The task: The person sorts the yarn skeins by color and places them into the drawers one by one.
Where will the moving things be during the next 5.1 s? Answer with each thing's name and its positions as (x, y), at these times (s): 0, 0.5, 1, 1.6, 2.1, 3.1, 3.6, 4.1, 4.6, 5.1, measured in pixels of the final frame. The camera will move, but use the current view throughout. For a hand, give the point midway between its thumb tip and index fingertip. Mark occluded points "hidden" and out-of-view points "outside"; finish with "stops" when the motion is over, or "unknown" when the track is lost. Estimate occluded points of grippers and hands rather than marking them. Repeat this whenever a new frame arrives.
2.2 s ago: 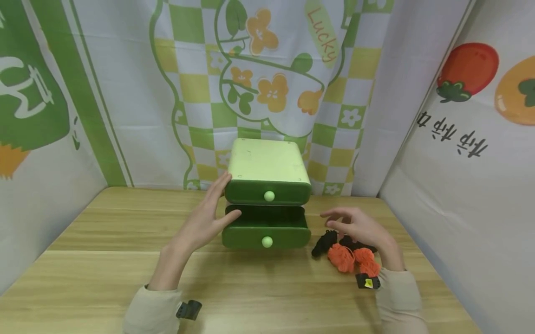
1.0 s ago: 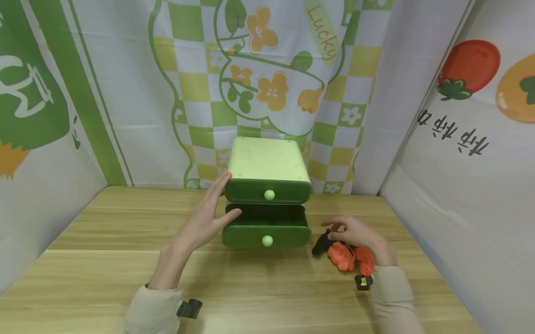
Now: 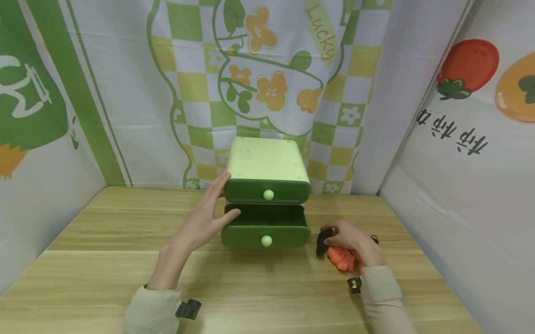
black yarn skein: (324, 240) (321, 239) (320, 239) (322, 230) (325, 216) (311, 204) (300, 209) (291, 213) (283, 216) hidden
right hand: (314, 234) (311, 236) (310, 236) (313, 227) (317, 212) (305, 203) (294, 207) (287, 210) (280, 213) (282, 213)

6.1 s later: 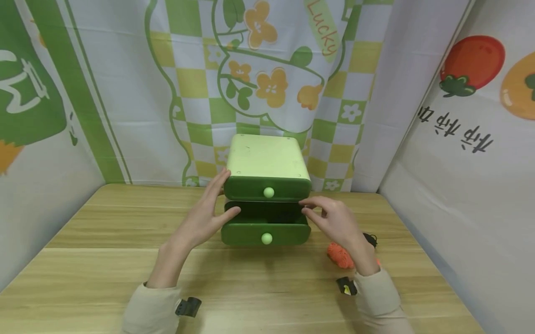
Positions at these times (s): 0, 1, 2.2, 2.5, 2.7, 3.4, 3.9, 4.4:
black yarn skein: (369, 238) (369, 238) (369, 238) (369, 238) (369, 238) (352, 232) stops
right hand: (293, 207) (314, 203) (335, 210) (336, 216) (337, 221) (339, 233) (340, 233) (339, 229)

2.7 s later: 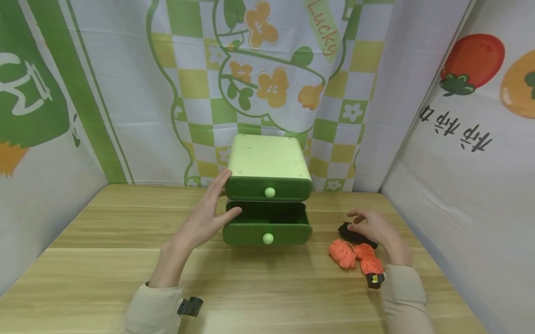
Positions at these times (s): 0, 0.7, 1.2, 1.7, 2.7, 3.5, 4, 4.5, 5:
black yarn skein: (357, 236) (353, 235) (353, 235) (354, 233) (346, 219) (325, 210) (304, 210) (290, 215) (284, 215)
right hand: (338, 219) (340, 231) (340, 232) (340, 227) (333, 211) (315, 205) (296, 207) (282, 211) (275, 212)

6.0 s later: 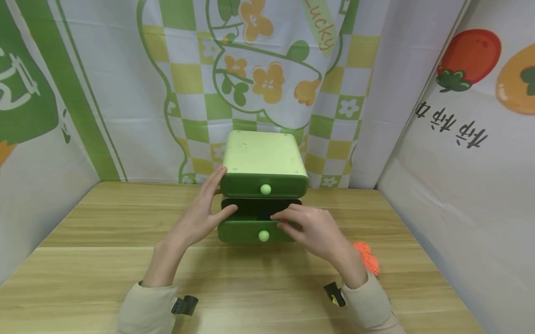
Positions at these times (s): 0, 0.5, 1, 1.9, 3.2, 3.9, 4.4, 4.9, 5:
green drawer with round knob: (263, 227) (263, 227) (263, 227) (263, 224) (262, 210) stops
right hand: (269, 221) (258, 243) (255, 246) (255, 240) (262, 221) (262, 227) (258, 235) stops

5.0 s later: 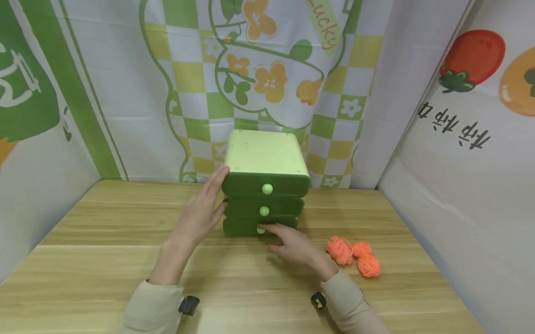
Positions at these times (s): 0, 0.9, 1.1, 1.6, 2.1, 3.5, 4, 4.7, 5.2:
green drawer with round knob: (261, 226) (260, 234) (262, 237) (262, 247) (262, 254) stops
right hand: (255, 234) (257, 243) (259, 246) (260, 259) (260, 266) (292, 239) (311, 231) (321, 238) (323, 245)

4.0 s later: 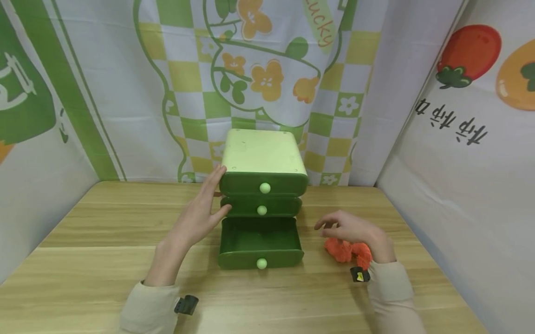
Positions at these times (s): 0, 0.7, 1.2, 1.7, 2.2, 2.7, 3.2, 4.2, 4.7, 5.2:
orange yarn skein: (339, 250) (339, 250) (339, 248) (339, 246) (334, 235) (327, 228) (313, 227) (294, 232) (291, 234) (282, 241)
right hand: (310, 229) (320, 236) (322, 243) (322, 240) (316, 227) (310, 221) (297, 221) (282, 225) (281, 224) (286, 222)

